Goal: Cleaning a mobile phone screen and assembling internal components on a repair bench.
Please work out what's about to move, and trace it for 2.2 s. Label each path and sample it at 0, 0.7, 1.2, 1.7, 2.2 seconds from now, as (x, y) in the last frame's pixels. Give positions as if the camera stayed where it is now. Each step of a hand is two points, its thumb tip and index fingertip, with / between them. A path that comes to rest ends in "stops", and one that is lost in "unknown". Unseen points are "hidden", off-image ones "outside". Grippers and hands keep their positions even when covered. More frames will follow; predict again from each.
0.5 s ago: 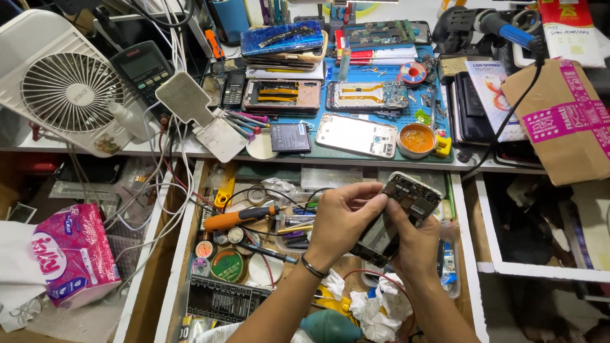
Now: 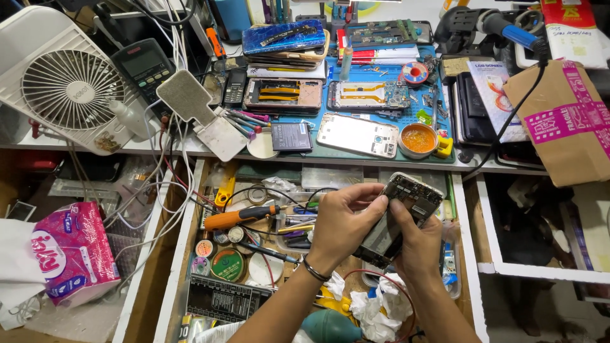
right hand: (384, 196)/(387, 199) (392, 207)/(389, 202) (388, 207)/(387, 200) (395, 211)/(391, 209) (395, 211)/(392, 205)

